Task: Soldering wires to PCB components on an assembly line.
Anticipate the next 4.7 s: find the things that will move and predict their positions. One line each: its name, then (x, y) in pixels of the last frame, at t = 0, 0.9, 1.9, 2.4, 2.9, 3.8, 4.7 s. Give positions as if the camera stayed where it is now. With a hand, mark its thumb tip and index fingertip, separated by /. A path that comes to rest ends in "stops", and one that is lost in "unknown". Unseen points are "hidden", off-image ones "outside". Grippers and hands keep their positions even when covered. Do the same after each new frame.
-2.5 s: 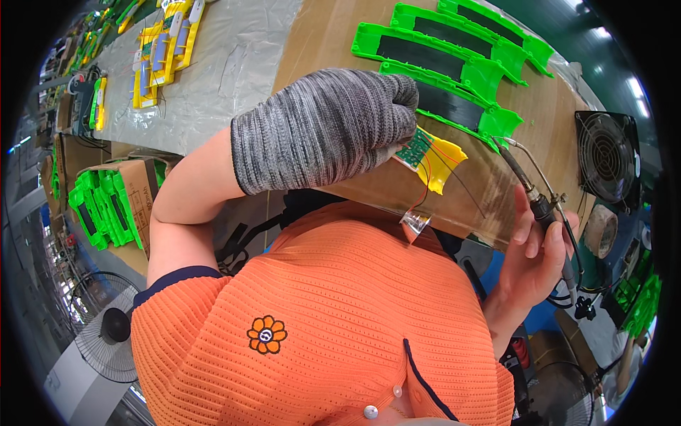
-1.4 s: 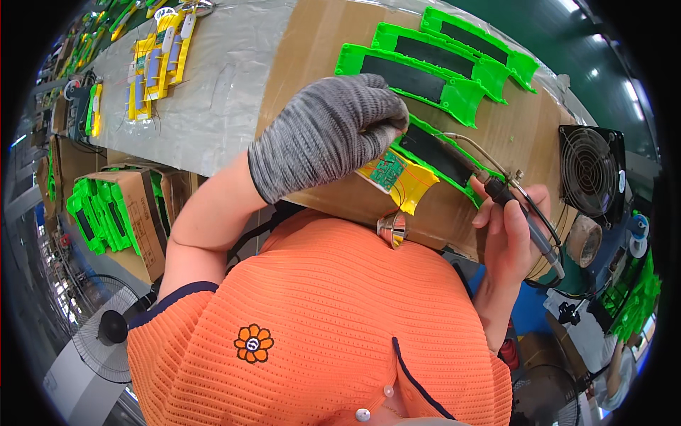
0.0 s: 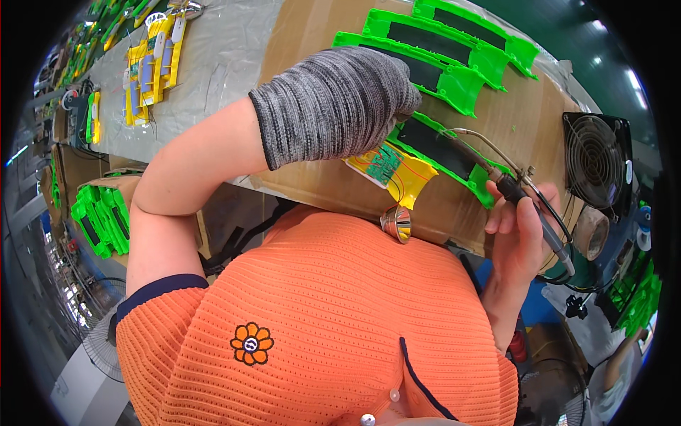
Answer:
soldering iron: (512, 192) (522, 213) (507, 206) (505, 206) (521, 208) (532, 201) (497, 220)
green shell with black panel: (442, 152) (438, 134) (442, 148) stops
yellow housing with circuit board, battery and reflector: (381, 165) (381, 165) (381, 165) (381, 165) (381, 165) (381, 165) (402, 147)
left hand: (388, 115)/(391, 108) (437, 155)/(441, 142) (429, 151)/(423, 142) (433, 153)/(424, 142) (424, 154)/(418, 143) (429, 125)/(428, 118) (374, 168)/(388, 155)
right hand: (523, 199)/(527, 194) (534, 221)/(535, 218) (514, 211)/(522, 212) (511, 214)/(519, 211) (534, 218)/(533, 215) (547, 214)/(543, 212) (512, 233)/(514, 223)

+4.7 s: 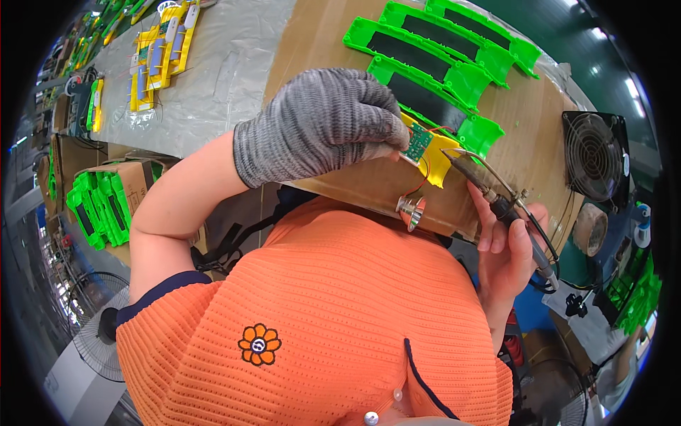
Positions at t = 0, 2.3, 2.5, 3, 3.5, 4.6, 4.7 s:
soldering iron: (503, 211) (538, 207) (539, 202) (542, 203) (545, 197) (505, 189) (513, 194)
green shell with black panel: (431, 104) (430, 141) (412, 142) outside outside hidden hidden
yellow housing with circuit board, battery and reflector: (410, 141) (404, 158) (396, 163) outside outside hidden hidden
yellow housing with circuit board, battery and reflector: (136, 83) (136, 83) (136, 83) (136, 83) (140, 78) (377, 107) (381, 109)
left hand: (386, 155)/(402, 141) (366, 127)/(404, 102) (350, 151)/(395, 139) outside (179, 42)/(165, 47) (384, 107)/(388, 94) (398, 95)/(392, 81)
right hand: (519, 222)/(519, 214) (549, 221)/(543, 222) (550, 218)/(544, 216) (553, 215)/(544, 222) (555, 210)/(548, 216) (517, 201)/(519, 194) (530, 209)/(529, 202)

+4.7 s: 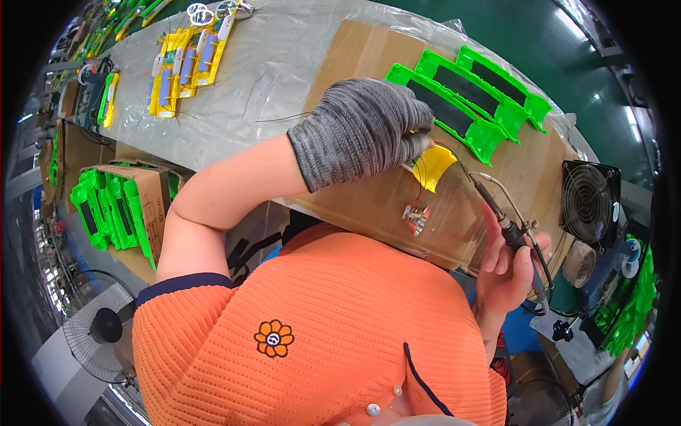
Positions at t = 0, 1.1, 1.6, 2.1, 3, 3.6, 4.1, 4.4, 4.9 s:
soldering iron: (513, 236) (476, 200) (470, 197) (484, 199) (536, 196) (519, 203) (512, 211) (513, 210) (504, 208)
green shell with black panel: (443, 110) (443, 110) (443, 110) (443, 110) (447, 108) (471, 163) (478, 179) stops
yellow housing with circuit board, battery and reflector: (408, 155) (393, 165) stops
left hand: (423, 143)/(419, 128) (392, 147)/(400, 139) (391, 149)/(395, 139) (393, 150)/(397, 139) (453, 170)/(458, 153) (424, 133)/(433, 127) (443, 156)/(450, 149) (439, 162)/(439, 146) (439, 152)/(443, 144)
right hand: (526, 251)/(526, 243) (488, 205)/(497, 202) (480, 201)/(489, 203) (496, 203)/(502, 203) (548, 206)/(546, 210) (525, 211)/(531, 205) (522, 216)/(525, 216) (525, 215)/(526, 216) (513, 214)/(520, 213)

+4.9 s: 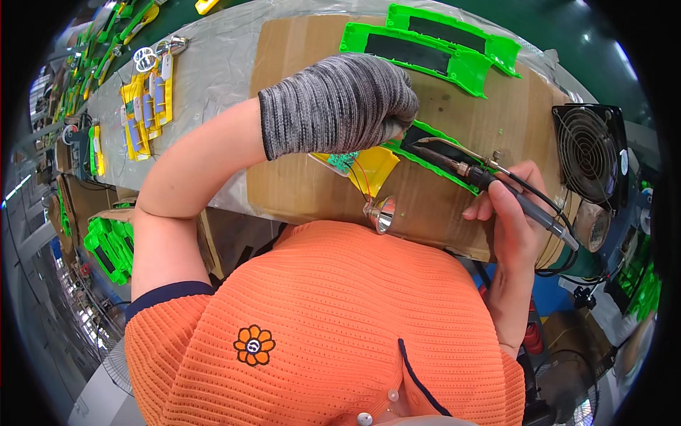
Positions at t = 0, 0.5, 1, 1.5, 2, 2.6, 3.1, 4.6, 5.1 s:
soldering iron: (483, 179) (478, 179) (487, 180) (506, 189) (516, 197) (529, 208) (522, 220) (518, 208) (517, 172)
left hand: (393, 131)/(396, 121) (396, 129)/(398, 121) (395, 129)/(395, 122) (392, 130)/(394, 122) (366, 138)/(374, 122) (426, 168)/(430, 154) (429, 165)/(423, 148) (430, 158)/(426, 144) (412, 135)/(404, 129)
right hand: (494, 184)/(504, 182) (486, 184)/(497, 182) (499, 184)/(506, 181) (518, 196)/(525, 194) (530, 209)/(533, 205) (541, 222)/(541, 213) (532, 231)/(540, 224) (523, 218)/(528, 214) (536, 184)/(531, 182)

